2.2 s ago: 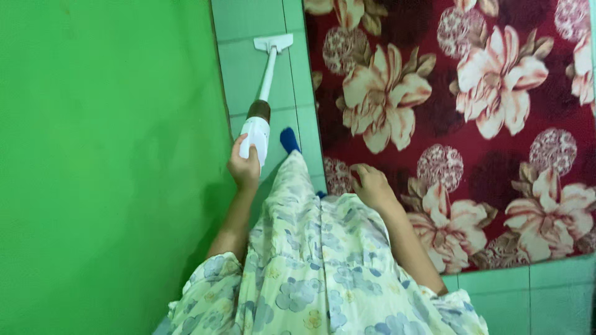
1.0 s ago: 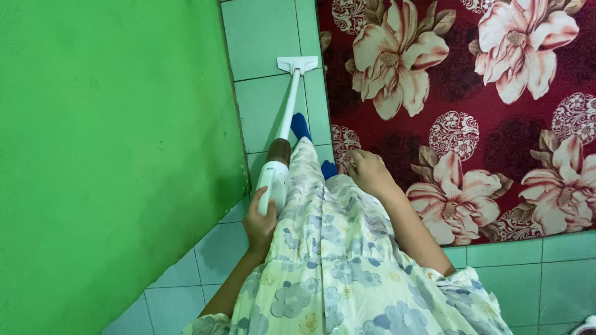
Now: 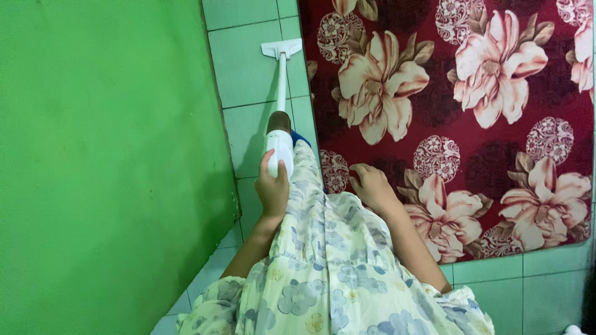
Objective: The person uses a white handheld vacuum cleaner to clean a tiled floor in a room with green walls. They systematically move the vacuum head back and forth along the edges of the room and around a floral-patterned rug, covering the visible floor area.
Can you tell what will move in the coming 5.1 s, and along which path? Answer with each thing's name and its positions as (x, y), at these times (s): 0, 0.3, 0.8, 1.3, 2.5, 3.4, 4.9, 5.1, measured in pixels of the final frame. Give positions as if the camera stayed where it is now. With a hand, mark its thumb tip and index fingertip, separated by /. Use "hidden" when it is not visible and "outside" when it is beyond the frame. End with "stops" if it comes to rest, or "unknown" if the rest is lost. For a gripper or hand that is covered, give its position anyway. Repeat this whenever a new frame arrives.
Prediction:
white handheld vacuum cleaner: (278, 124) (275, 85) (260, 8) outside (253, 83) (278, 270) outside outside
left hand: (283, 161)/(275, 151) (277, 122)/(269, 112) (260, 45)/(253, 38) outside (246, 117)/(239, 105) (271, 300)/(266, 290) outside outside
right hand: (351, 179)/(353, 168) (346, 152)/(346, 141) (336, 98)/(339, 88) (330, 76)/(333, 68) (346, 160)/(348, 148) (348, 317)/(350, 302) outside outside

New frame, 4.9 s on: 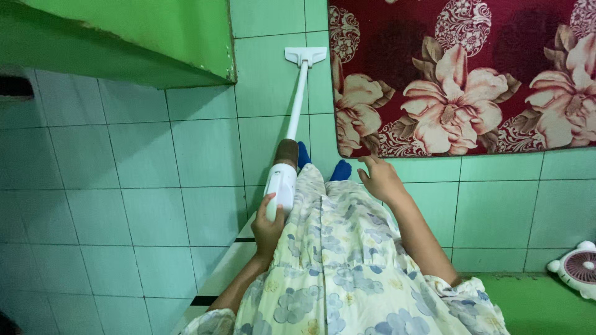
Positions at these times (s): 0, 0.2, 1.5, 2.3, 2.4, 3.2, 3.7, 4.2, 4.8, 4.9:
white handheld vacuum cleaner: (286, 154) (287, 138) (301, 2) outside outside (253, 156) (253, 152) (254, 103) (261, 21) (261, 10)
left hand: (279, 206)/(273, 194) (282, 187)/(275, 176) (300, 47)/(291, 38) (289, 20)/(281, 9) (283, 38)/(276, 28) (245, 206)/(239, 197) (247, 201)/(241, 191) (250, 147)/(243, 138) (258, 61)/(250, 53) (259, 50)/(250, 41)
right hand: (359, 170)/(361, 159) (360, 168)/(363, 156) (385, 86)/(387, 76) (386, 72)/(387, 62) (379, 82)/(382, 69) (323, 151)/(323, 140) (323, 156)/(323, 144) (340, 140)/(342, 129) (359, 82)/(359, 72) (360, 76)/(362, 65)

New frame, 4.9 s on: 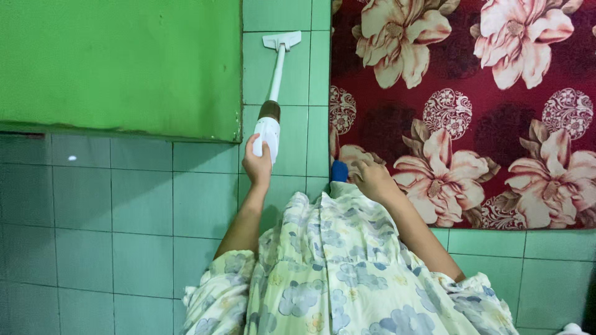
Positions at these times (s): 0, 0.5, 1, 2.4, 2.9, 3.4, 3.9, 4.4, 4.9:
white handheld vacuum cleaner: (269, 112) (264, 112) (242, 171) (225, 221) (225, 187) (231, 140) (236, 108) (237, 117) (227, 189)
left hand: (264, 142)/(257, 135) (257, 144)/(251, 136) (231, 208)/(226, 199) (214, 262)/(210, 253) (212, 226)/(208, 218) (221, 174)/(215, 167) (226, 141)/(221, 133) (228, 149)/(222, 141) (213, 226)/(207, 218)
right hand: (352, 175)/(353, 164) (349, 175)/(350, 164) (327, 203)/(330, 191) (307, 240)/(307, 227) (315, 219)/(316, 208) (326, 193)/(327, 182) (339, 183)/(341, 173) (340, 190)/(343, 177) (318, 217)/(317, 205)

